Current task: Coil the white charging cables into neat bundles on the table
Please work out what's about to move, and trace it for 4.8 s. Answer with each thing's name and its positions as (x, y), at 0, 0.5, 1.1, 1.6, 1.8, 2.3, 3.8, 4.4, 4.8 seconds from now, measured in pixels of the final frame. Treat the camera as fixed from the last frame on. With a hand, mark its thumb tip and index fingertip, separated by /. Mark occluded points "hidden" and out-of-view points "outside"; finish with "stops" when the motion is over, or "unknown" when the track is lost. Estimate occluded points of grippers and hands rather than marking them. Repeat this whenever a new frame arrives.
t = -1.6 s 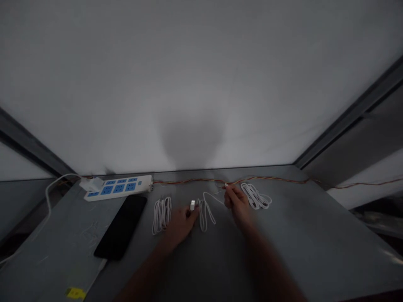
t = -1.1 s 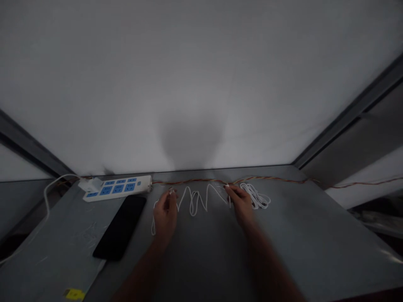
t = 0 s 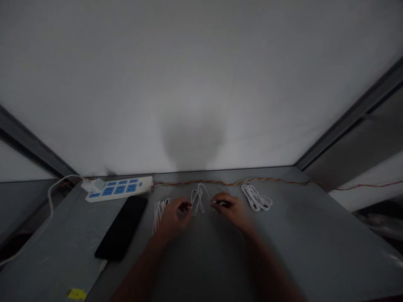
white charging cable: (200, 200) (199, 199) (200, 199) (200, 199) (200, 199) (200, 199) (199, 200) (199, 212) (197, 211)
left hand: (190, 209)/(191, 206) (190, 212)/(192, 208) (189, 215)/(193, 212) (190, 213)/(193, 211) (190, 214)/(193, 211) (190, 215)/(193, 212) (191, 211)/(194, 207) (191, 208)/(191, 207) (186, 209)/(185, 215)
right hand: (211, 203)/(212, 202) (211, 205)/(211, 204) (210, 208)/(210, 207) (210, 207)/(210, 207) (210, 207)/(210, 206) (210, 207)/(210, 206) (210, 203)/(209, 204) (202, 211)/(210, 198) (209, 201)/(213, 202)

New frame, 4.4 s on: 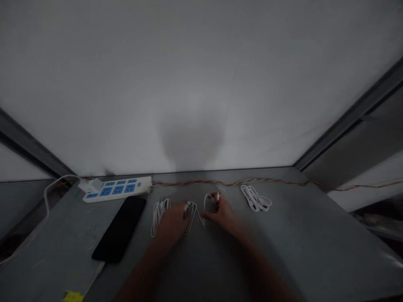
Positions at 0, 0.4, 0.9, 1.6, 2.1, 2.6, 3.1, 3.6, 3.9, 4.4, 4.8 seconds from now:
white charging cable: (198, 213) (196, 211) (197, 198) (193, 202) (193, 199) (194, 201) (195, 202) (195, 203) stops
left hand: (190, 208)/(190, 208) (185, 209)/(184, 216) (173, 193)/(173, 197) (169, 191)/(166, 200) (165, 190)/(168, 191) (166, 188)/(169, 193) (160, 187)/(161, 189) stops
right hand: (201, 211)/(209, 199) (208, 202)/(213, 202) unknown

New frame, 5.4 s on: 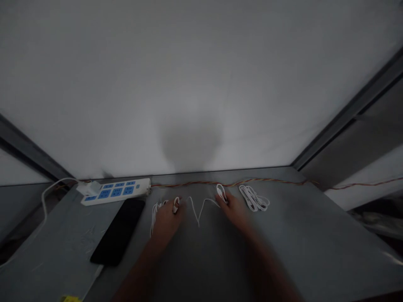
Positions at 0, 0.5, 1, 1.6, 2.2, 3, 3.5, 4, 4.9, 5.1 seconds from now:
white charging cable: (199, 212) (199, 213) (192, 211) (189, 199) (190, 198) (190, 199) (197, 198) (206, 198) (208, 196) (208, 195)
left hand: (185, 202)/(183, 200) (187, 209)/(186, 203) (188, 202)/(192, 209) (199, 196)/(198, 196) (195, 193)/(193, 196) (200, 197)/(198, 197) unknown
right hand: (215, 195)/(220, 203) (213, 203)/(211, 199) (203, 198)/(197, 204) (200, 194)/(188, 198) (199, 193)/(195, 189) (215, 194)/(215, 197) (207, 195)/(205, 195) (205, 197)/(205, 206) (205, 195)/(201, 199) (206, 194)/(202, 198)

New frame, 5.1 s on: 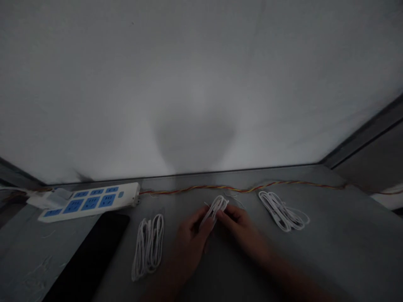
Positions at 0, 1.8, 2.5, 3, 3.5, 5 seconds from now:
white charging cable: (217, 209) (218, 214) (220, 213) (214, 218) (211, 216) (214, 226)
left hand: (213, 214)/(215, 208) (211, 223)/(219, 213) (209, 218)/(209, 206) (214, 229)/(211, 218) (210, 219)/(215, 221) (215, 220)/(218, 220)
right hand: (214, 209)/(207, 213) (217, 206)/(213, 228) (211, 221)/(207, 227) (206, 228)/(204, 234) (206, 226)/(205, 233) (217, 224)/(215, 229)

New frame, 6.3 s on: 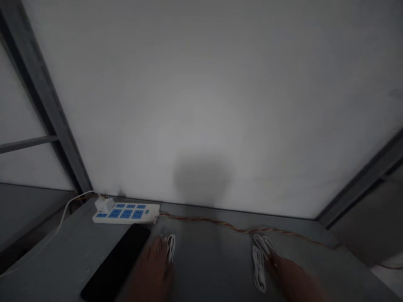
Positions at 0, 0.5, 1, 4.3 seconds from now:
white charging cable: (171, 247) (194, 269) hidden (213, 296)
white charging cable: (162, 243) (177, 272) (160, 253) (156, 256)
left hand: (169, 259)/(171, 240) (171, 291)/(183, 266) (155, 266)/(161, 246) outside/(196, 298)
right hand: (267, 263)/(267, 271) (194, 276)/(193, 256) unknown

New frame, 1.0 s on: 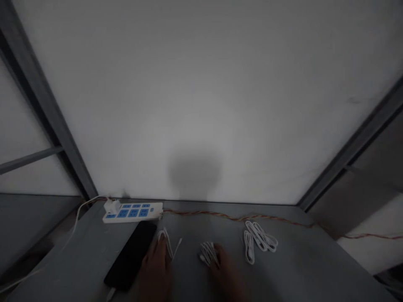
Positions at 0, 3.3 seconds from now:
left hand: (164, 254)/(167, 238) (193, 298)/(200, 276)

